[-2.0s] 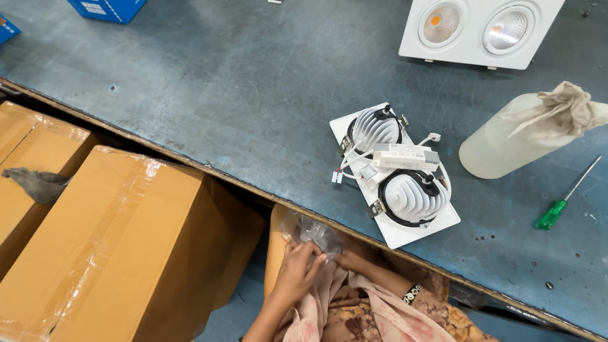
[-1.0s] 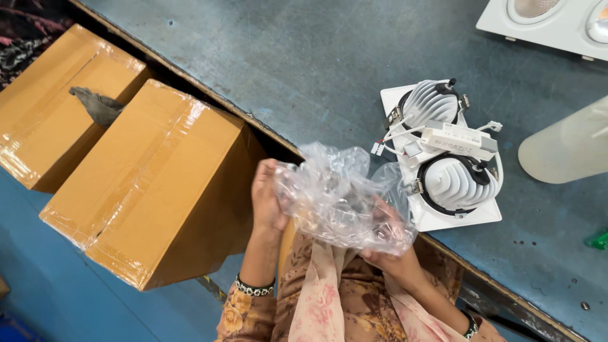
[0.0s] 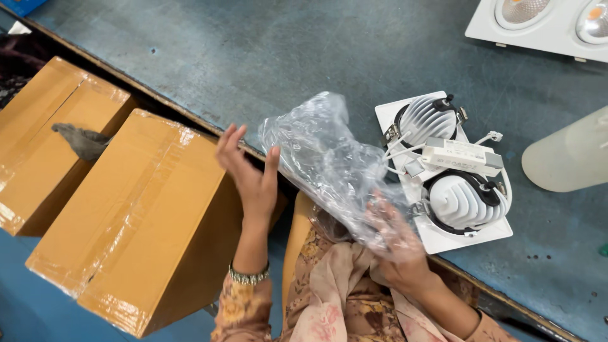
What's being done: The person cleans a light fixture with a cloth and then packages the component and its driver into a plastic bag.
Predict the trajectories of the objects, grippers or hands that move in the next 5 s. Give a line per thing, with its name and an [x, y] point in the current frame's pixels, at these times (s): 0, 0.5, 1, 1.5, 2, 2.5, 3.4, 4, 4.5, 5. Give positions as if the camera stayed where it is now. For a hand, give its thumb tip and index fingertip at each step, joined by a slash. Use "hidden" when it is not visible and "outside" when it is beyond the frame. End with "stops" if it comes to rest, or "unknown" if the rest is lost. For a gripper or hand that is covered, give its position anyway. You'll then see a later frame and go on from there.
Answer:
clear plastic bag: [333, 171] [336, 171] [360, 198] [337, 147] [325, 90] [387, 58] [359, 58] [335, 80] [319, 71] [314, 69]
white twin-spot light fixture with driver: [444, 171] [444, 171] [444, 171] [444, 171] [444, 171] [453, 163] [457, 174] [499, 203] [406, 205] [375, 203]
left hand: [277, 152]/[243, 136] [366, 248]/[368, 232] [395, 286]/[412, 279] [365, 230]/[384, 219] [325, 118]/[338, 100] [391, 91]/[393, 93] [338, 28]/[356, 5] [406, 88]/[395, 89] [413, 97]/[410, 94] [393, 118]/[390, 118]
right hand: [377, 242]/[362, 225] [355, 231]/[342, 195] [282, 167]/[308, 144] [299, 133]/[331, 95] [421, 276]/[409, 265] [531, 245]/[504, 233] [525, 225]/[501, 206] [594, 280]/[564, 245] [487, 261]/[452, 237] [460, 252]/[428, 228]

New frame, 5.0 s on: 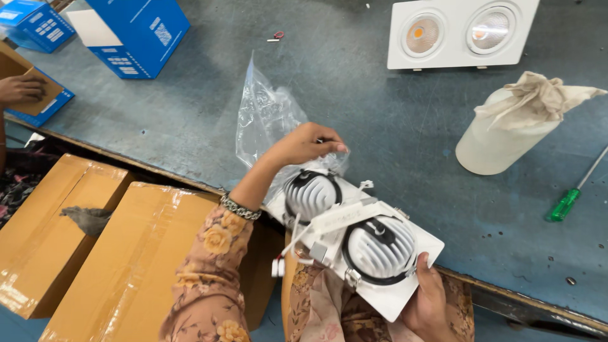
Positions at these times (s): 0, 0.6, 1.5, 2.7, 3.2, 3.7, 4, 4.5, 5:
clear plastic bag: [274, 123] [266, 122] [305, 118] [294, 149] [305, 145] [282, 164] [290, 161] [286, 165] [290, 156]
white twin-spot light fixture with driver: [350, 226] [374, 204] [378, 192] [363, 201] [363, 199] [367, 205] [363, 200] [372, 200] [363, 210]
left hand: [343, 150]/[343, 151] [340, 123]/[332, 126] [327, 191]/[329, 190] [368, 182]/[367, 183] [392, 154]/[387, 154] [354, 175]/[357, 177] [369, 149]/[365, 145] [374, 164]/[357, 151] [362, 168]/[369, 164]
right hand: [425, 255]/[398, 240] [435, 250]/[416, 230] [435, 232]/[417, 222] [407, 239]/[394, 228] [405, 243]/[390, 234] [421, 235]/[407, 225] [419, 233]/[403, 223] [429, 232]/[413, 223] [423, 245]/[405, 235]

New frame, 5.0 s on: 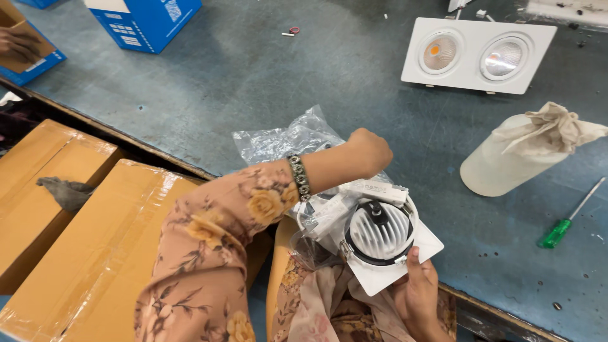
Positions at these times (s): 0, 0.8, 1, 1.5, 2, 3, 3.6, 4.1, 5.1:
clear plastic bag: [295, 147] [305, 149] [314, 154] [332, 159] [335, 177] [322, 169] [305, 162] [307, 164] [340, 179]
white twin-spot light fixture with driver: [361, 209] [356, 212] [349, 210] [356, 200] [348, 192] [330, 173] [321, 174] [320, 177] [348, 191]
left hand: [366, 168]/[371, 165] [400, 173]/[407, 169] [423, 200]/[431, 194] [374, 211]/[361, 186] [375, 247]/[367, 243] [317, 246]/[320, 260] [352, 186]/[359, 175] [350, 221]/[357, 203] [288, 130]/[303, 127]
right hand: [417, 249]/[399, 238] [401, 257]/[386, 245] [397, 254]/[383, 243] [404, 242]/[387, 234] [399, 234]/[378, 231] [370, 210]/[353, 198] [351, 221]/[345, 211] [356, 225]/[349, 215] [396, 243]/[391, 223]

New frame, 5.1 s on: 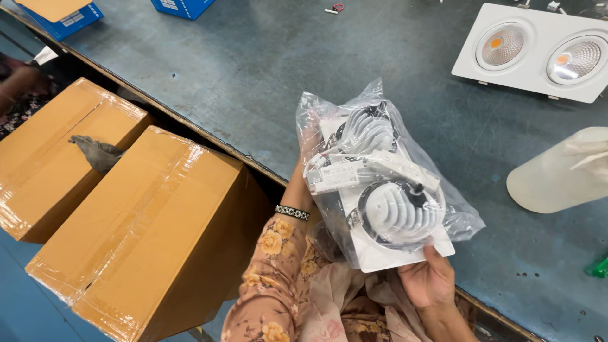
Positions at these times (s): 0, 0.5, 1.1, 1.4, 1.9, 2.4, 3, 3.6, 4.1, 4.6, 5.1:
clear plastic bag: [375, 171] [369, 168] [357, 136] [355, 137] [356, 135] [355, 140] [346, 138] [354, 140] [351, 115] [222, 73] [168, 57]
white twin-spot light fixture with driver: [385, 185] [381, 177] [365, 141] [362, 141] [363, 142] [364, 143] [353, 140] [357, 149] [346, 122] [222, 79] [172, 62]
left hand: [323, 113]/[338, 112] [339, 180]/[365, 175] [311, 211]/[342, 207] [314, 187]/[298, 181] [339, 227]/[338, 209] [347, 240]/[350, 221] [331, 201]/[308, 156] [371, 232]/[372, 197] [315, 175]/[308, 161] [226, 123]/[223, 112] [209, 81]/[212, 74]
right hand: [429, 245]/[425, 223] [417, 237]/[412, 220] [385, 185]/[380, 172] [382, 188]/[371, 178] [387, 186]/[369, 177] [385, 196]/[370, 177] [397, 214]/[411, 192] [399, 191]/[393, 190] [313, 206]/[310, 190] [387, 224]/[381, 215] [380, 231]/[379, 222]

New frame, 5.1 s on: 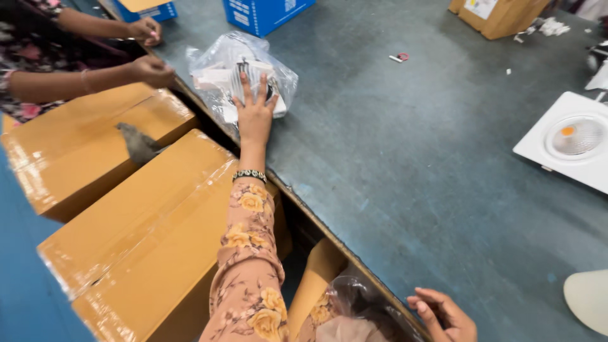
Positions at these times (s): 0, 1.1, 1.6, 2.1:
clear plastic bag: [242, 78] [303, 67] hidden hidden
white twin-spot light fixture with driver: [245, 84] [299, 69] hidden hidden
white twin-spot light fixture with driver: [578, 143] [578, 143] [590, 138] [474, 186]
left hand: [271, 103]/[275, 97] [520, 160]/[517, 136] [525, 152]/[515, 146] [407, 219]/[403, 207]
right hand: [421, 303]/[420, 291] [438, 315]/[439, 309] [447, 310]/[454, 314] outside

